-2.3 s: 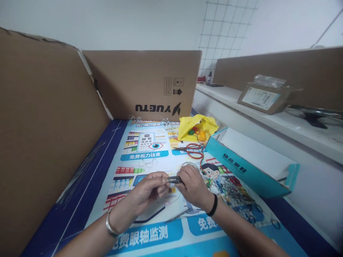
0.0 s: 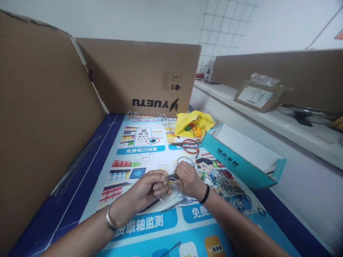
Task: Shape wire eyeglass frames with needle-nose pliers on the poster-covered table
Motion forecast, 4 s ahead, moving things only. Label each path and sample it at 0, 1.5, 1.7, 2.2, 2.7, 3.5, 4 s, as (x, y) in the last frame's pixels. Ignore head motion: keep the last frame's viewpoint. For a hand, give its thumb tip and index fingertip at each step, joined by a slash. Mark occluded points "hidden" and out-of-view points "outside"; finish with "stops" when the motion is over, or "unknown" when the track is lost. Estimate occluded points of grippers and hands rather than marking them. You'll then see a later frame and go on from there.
thin silver wire eyeglass frame: (168, 189) (166, 183) stops
left hand: (168, 180)/(159, 182) (164, 179)/(166, 185) (165, 179)/(166, 186) (165, 179)/(167, 185) (164, 178)/(164, 186) (161, 175)/(165, 178) (162, 174)/(165, 180)

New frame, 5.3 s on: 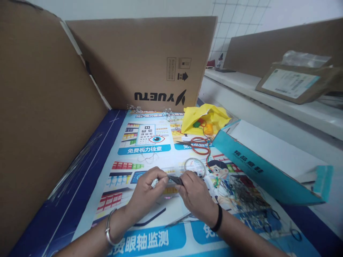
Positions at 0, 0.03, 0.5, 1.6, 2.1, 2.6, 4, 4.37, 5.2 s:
yellow-handled needle-nose pliers: (178, 181) (178, 181) (176, 182) (182, 177) (188, 174) (187, 178) (191, 175) (188, 178) (182, 185)
thin silver wire eyeglass frame: (167, 185) (167, 185) (166, 187) (164, 184) (172, 188) (175, 193) (177, 188) (175, 189) (170, 200)
left hand: (165, 178)/(166, 185) (165, 178)/(166, 185) (164, 179)/(167, 184) (161, 173)/(162, 178) (172, 183)/(172, 190) (176, 185)/(172, 194) (172, 182)/(176, 188) (171, 188)/(172, 191) (165, 188)/(165, 196)
right hand: (178, 183)/(180, 186) (178, 184)/(180, 186) (176, 185)/(178, 191) (180, 178)/(181, 182) (179, 181)/(178, 183) (178, 184)/(177, 182) (183, 178)/(181, 176) (181, 181)/(177, 177) (173, 191)/(174, 192)

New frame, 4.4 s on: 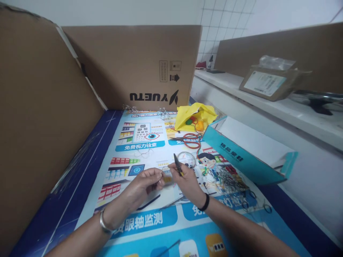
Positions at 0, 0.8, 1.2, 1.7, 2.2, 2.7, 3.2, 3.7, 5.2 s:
yellow-handled needle-nose pliers: (178, 167) (173, 172) (171, 175) (180, 166) (179, 165) (174, 168) (176, 166) (178, 166) (155, 137)
thin silver wire eyeglass frame: (167, 176) (164, 185) (164, 188) (168, 179) (167, 178) (164, 179) (164, 177) (166, 177) (153, 179)
left hand: (163, 174)/(164, 177) (159, 175)/(159, 183) (159, 178)/(161, 183) (158, 175)/(161, 182) (155, 172)/(158, 177) (152, 170)/(154, 176) (151, 169)/(156, 174) (155, 172)/(158, 178) (126, 158)/(126, 161)
right hand: (172, 169)/(169, 167) (165, 178)/(167, 179) (164, 181)/(165, 182) (170, 171)/(172, 173) (170, 170)/(172, 172) (167, 174)/(169, 175) (169, 171)/(171, 174) (170, 170)/(172, 173) (155, 140)/(157, 138)

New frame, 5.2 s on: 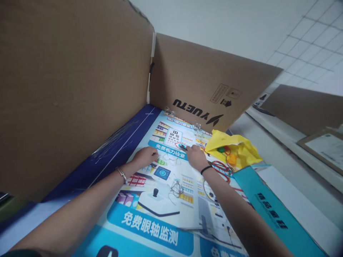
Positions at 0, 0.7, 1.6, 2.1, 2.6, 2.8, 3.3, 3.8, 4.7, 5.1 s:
left hand: (158, 156)/(156, 159) (159, 164)/(165, 160) (156, 164)/(162, 158) (157, 167)/(162, 160) stops
right hand: (187, 152)/(187, 150) (182, 163)/(182, 161) (181, 196)/(178, 185) (186, 193)/(183, 185) (191, 193)/(185, 181) (189, 193)/(184, 182) (190, 193)/(184, 181) (189, 196)/(184, 181) stops

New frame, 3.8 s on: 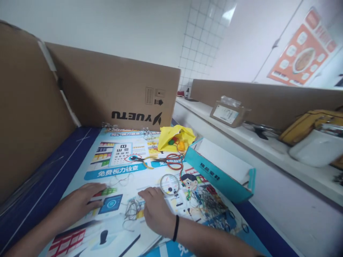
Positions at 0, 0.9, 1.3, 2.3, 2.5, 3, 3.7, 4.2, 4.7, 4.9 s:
left hand: (103, 200)/(107, 187) (102, 201)/(108, 187) (102, 201)/(108, 187) (102, 201)/(108, 187) (104, 200)/(108, 185) (99, 191)/(106, 180) (110, 208)/(109, 183) (113, 213)/(111, 185) (111, 213)/(109, 185) (103, 202)/(104, 181)
right hand: (147, 208)/(138, 196) (149, 207)/(138, 197) (148, 208)/(137, 197) (150, 206)/(137, 198) (150, 206)/(137, 198) (147, 203)/(138, 199) (145, 205)/(137, 199) (145, 202)/(137, 198) stops

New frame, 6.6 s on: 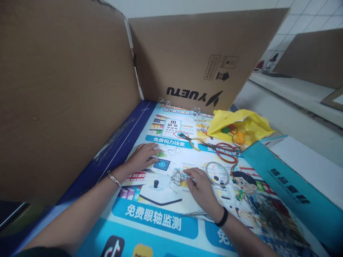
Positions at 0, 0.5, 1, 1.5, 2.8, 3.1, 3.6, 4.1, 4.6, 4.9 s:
yellow-handled needle-nose pliers: (189, 139) (189, 139) (189, 139) (189, 139) (189, 139) (189, 139) (189, 139) (189, 139) (191, 135) (182, 162)
thin silver wire eyeglass frame: (177, 178) (177, 178) (177, 178) (177, 183) (182, 182) (181, 182) (183, 187) (180, 182) (178, 180) (177, 177)
left hand: (157, 160)/(161, 151) (158, 160)/(162, 154) (157, 159)/(160, 151) (148, 149)/(151, 148) (148, 153)/(149, 150) unknown
right hand: (190, 178)/(184, 173) (190, 178)/(184, 173) (190, 178)/(184, 172) (185, 184)/(181, 186) (192, 177)/(187, 175) (192, 178)/(188, 178) (227, 139)/(221, 137) (191, 144)/(191, 139) (191, 142)/(191, 141) (182, 167)/(181, 167)

